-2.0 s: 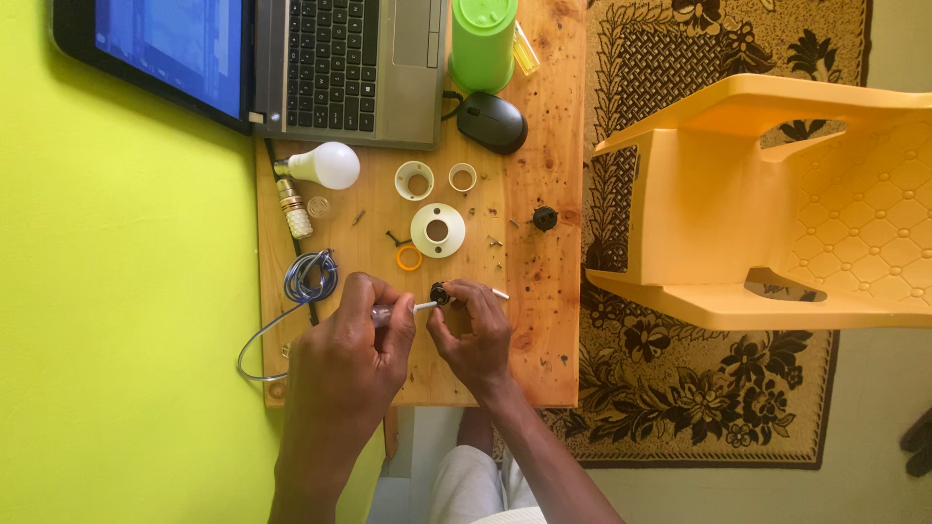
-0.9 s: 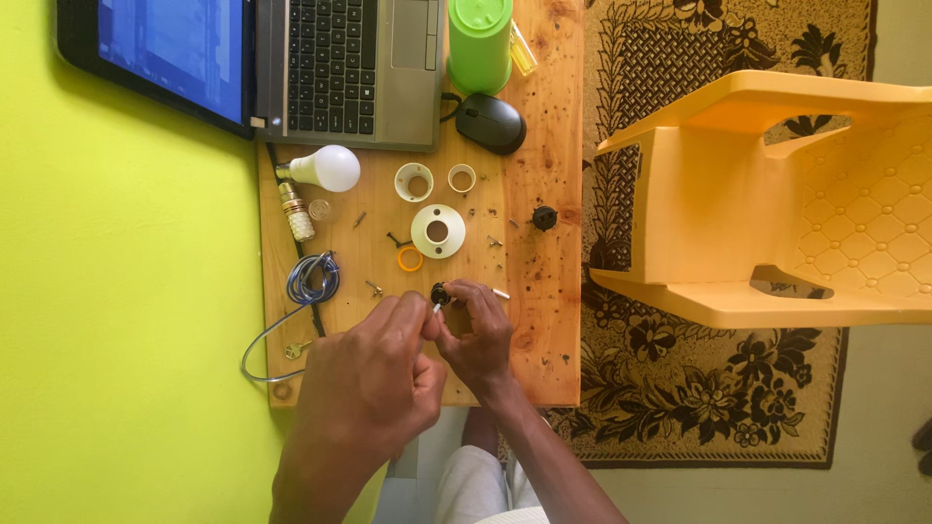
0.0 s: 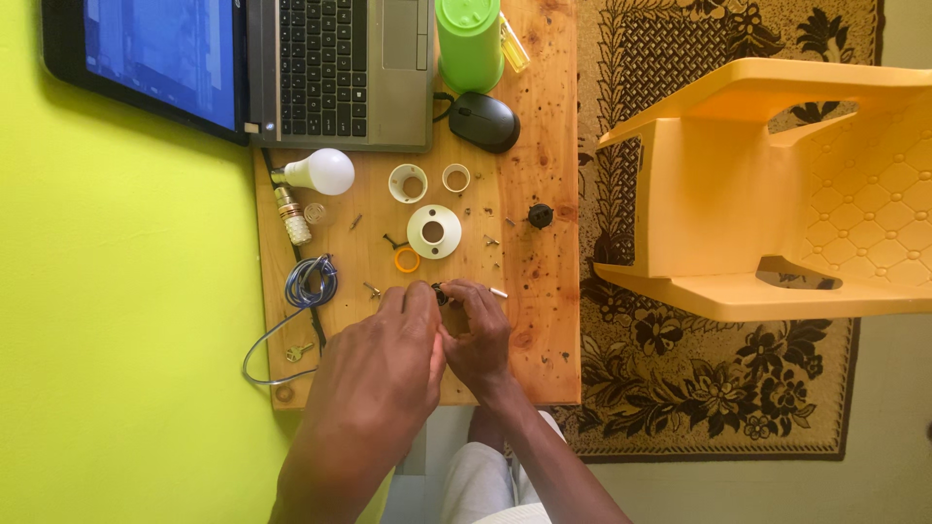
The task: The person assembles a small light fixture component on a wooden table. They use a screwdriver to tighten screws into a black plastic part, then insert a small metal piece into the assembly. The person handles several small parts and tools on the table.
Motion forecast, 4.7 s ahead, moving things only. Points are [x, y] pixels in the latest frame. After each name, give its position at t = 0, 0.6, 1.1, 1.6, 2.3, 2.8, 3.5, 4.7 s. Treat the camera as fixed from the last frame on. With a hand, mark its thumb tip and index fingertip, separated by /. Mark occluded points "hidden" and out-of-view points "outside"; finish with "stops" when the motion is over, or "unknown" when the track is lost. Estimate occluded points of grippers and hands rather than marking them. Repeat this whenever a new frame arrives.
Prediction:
clear-handled screwdriver: hidden hidden hidden [429, 314] [436, 311] [424, 328] [407, 353] [416, 363]
left hand: [440, 335]/[424, 316] [429, 345]/[430, 314] [410, 407]/[417, 330] [427, 333]/[397, 341] [426, 348]/[410, 325] [429, 370]/[431, 324] [404, 376]/[386, 345] [418, 384]/[406, 373]

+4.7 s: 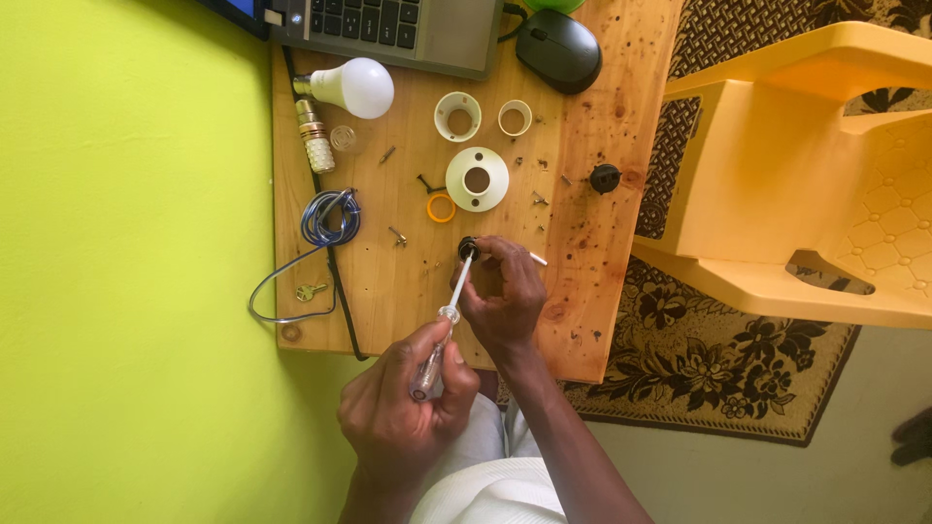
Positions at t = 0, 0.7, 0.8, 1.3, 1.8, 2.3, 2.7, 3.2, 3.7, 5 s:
clear-handled screwdriver: [449, 314] [450, 302] [451, 300] [459, 281] [470, 274] hidden hidden hidden hidden hidden
black plastic lamp holder insert: [469, 249] [467, 250] [467, 247] [466, 243] [470, 239] [477, 237] [474, 234] [480, 233] [486, 231] hidden
left hand: [448, 339]/[436, 324] [451, 319]/[438, 303] [454, 317]/[441, 300] [481, 277]/[461, 266] [474, 297]/[463, 268] [483, 259]/[452, 259] [483, 265]/[449, 253] [451, 235]/[443, 228] [470, 236]/[460, 229] [491, 192]/[478, 207]
right hand: [464, 265]/[483, 244] [460, 265]/[479, 244] [460, 264]/[480, 244] [457, 264]/[480, 241] [459, 249]/[479, 232] [465, 246]/[486, 230] [469, 244]/[487, 227] [466, 242]/[488, 227] [465, 243]/[484, 224] [459, 225]/[490, 205]

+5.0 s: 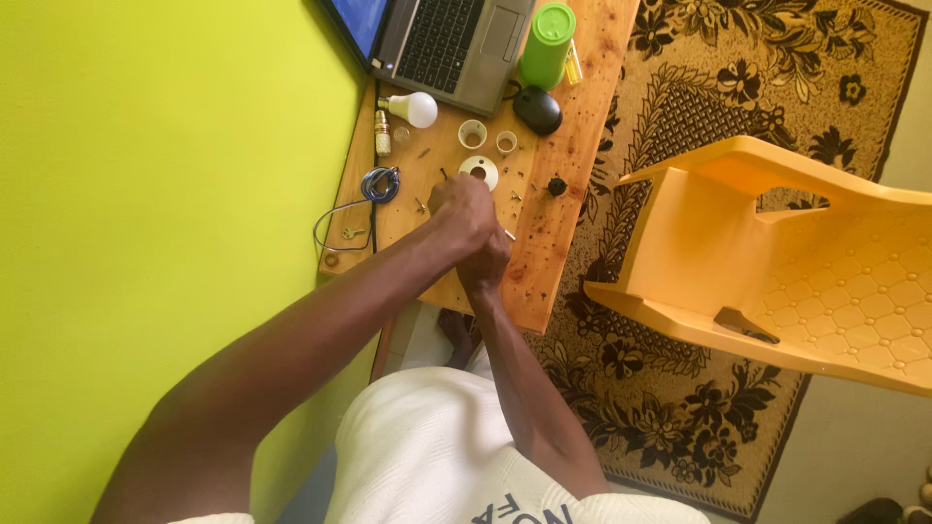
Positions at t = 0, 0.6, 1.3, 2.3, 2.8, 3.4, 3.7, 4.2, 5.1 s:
left hand: [478, 201]/[469, 211] [460, 223]/[443, 219] [482, 221]/[474, 214] [461, 228]/[447, 222] [459, 242]/[445, 222] [460, 238]/[437, 233] [457, 244]/[441, 230] [478, 219]/[468, 214] [463, 240]/[462, 228]

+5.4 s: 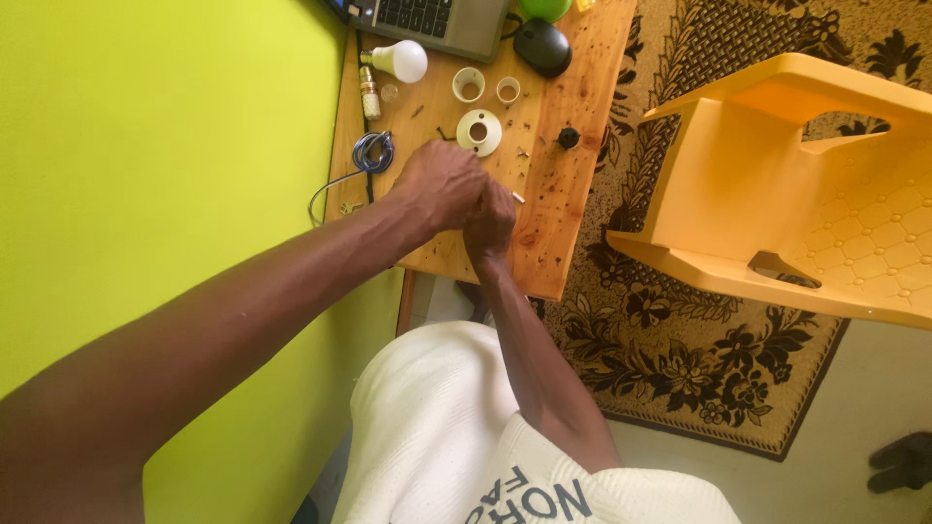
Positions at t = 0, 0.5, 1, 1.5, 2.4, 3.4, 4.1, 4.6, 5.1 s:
left hand: [450, 202]/[440, 197] [469, 184]/[447, 184] [459, 195]/[453, 192] [450, 212]/[442, 209] [455, 201]/[442, 195] [459, 202]/[452, 191] [473, 195]/[459, 186] [457, 204]/[438, 217] [455, 199]/[441, 219]
right hand: [475, 184]/[479, 186] [465, 186]/[475, 189] [472, 187]/[478, 192] [463, 189]/[476, 179] [467, 192]/[476, 182] [473, 193]/[472, 181] [456, 196]/[476, 183] [457, 195]/[476, 183] [475, 194]/[474, 188]

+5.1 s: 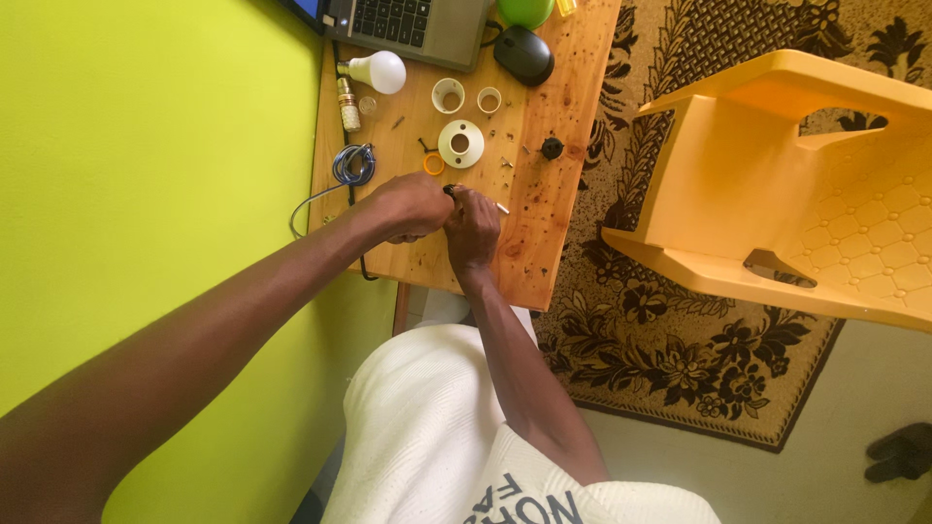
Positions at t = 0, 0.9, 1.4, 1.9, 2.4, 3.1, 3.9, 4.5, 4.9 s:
clear-handled screwdriver: hidden hidden [419, 190] [377, 218] [430, 147] [405, 146] [432, 233] [443, 228] [442, 227]
black plastic lamp holder insert: [450, 191] [449, 192] [445, 188] [436, 178] [437, 173] [437, 167] [489, 163] stops
left hand: [437, 206]/[422, 227] [424, 234]/[425, 228] [414, 212]/[406, 211] [399, 236]/[391, 213] [437, 159]/[420, 132] [434, 166]/[430, 161] [426, 267]/[433, 242] [432, 255]/[452, 239] [429, 254]/[452, 240]
right hand: [458, 199]/[458, 193] [462, 200]/[456, 190] [437, 198]/[452, 184] [425, 186]/[442, 167] [442, 163]/[449, 146] [469, 180]/[448, 154] [516, 158]/[480, 150] [513, 150]/[478, 154] [510, 146]/[480, 144]

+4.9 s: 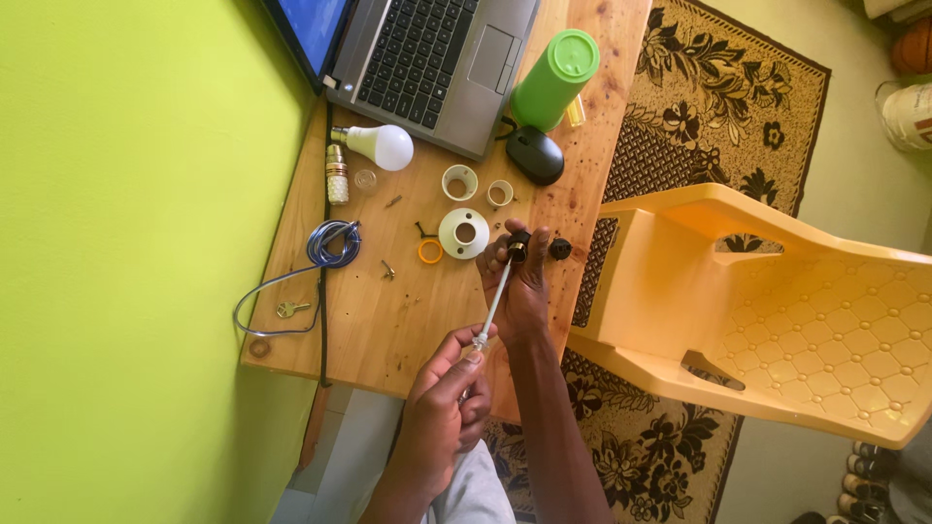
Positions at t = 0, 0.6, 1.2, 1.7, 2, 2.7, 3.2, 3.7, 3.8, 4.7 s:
clear-handled screwdriver: [488, 320] [491, 323] [495, 322] [505, 322] [511, 306] [525, 278] [520, 306] [529, 300] [526, 294] [540, 299]
black plastic lamp holder insert: [518, 245] [525, 250] [531, 242] [544, 228] [550, 206] [553, 192] [566, 202] [562, 208] [561, 206] [560, 230]
left hand: [477, 354]/[494, 335] [467, 352]/[494, 321] [472, 351]/[497, 316] [482, 352]/[506, 309] [494, 338]/[508, 296] [513, 339]/[515, 282] [510, 334]/[516, 285] [510, 331]/[529, 288] [511, 327]/[524, 283] [520, 363]/[522, 300]
right hand: [549, 233]/[509, 228] [542, 223]/[518, 243] [559, 216]/[521, 238] [570, 198]/[534, 222] [577, 171]/[540, 203] [582, 158]/[542, 186] [593, 171]/[560, 198] [588, 177]/[555, 203] [588, 177]/[551, 203] [585, 201]/[556, 217]

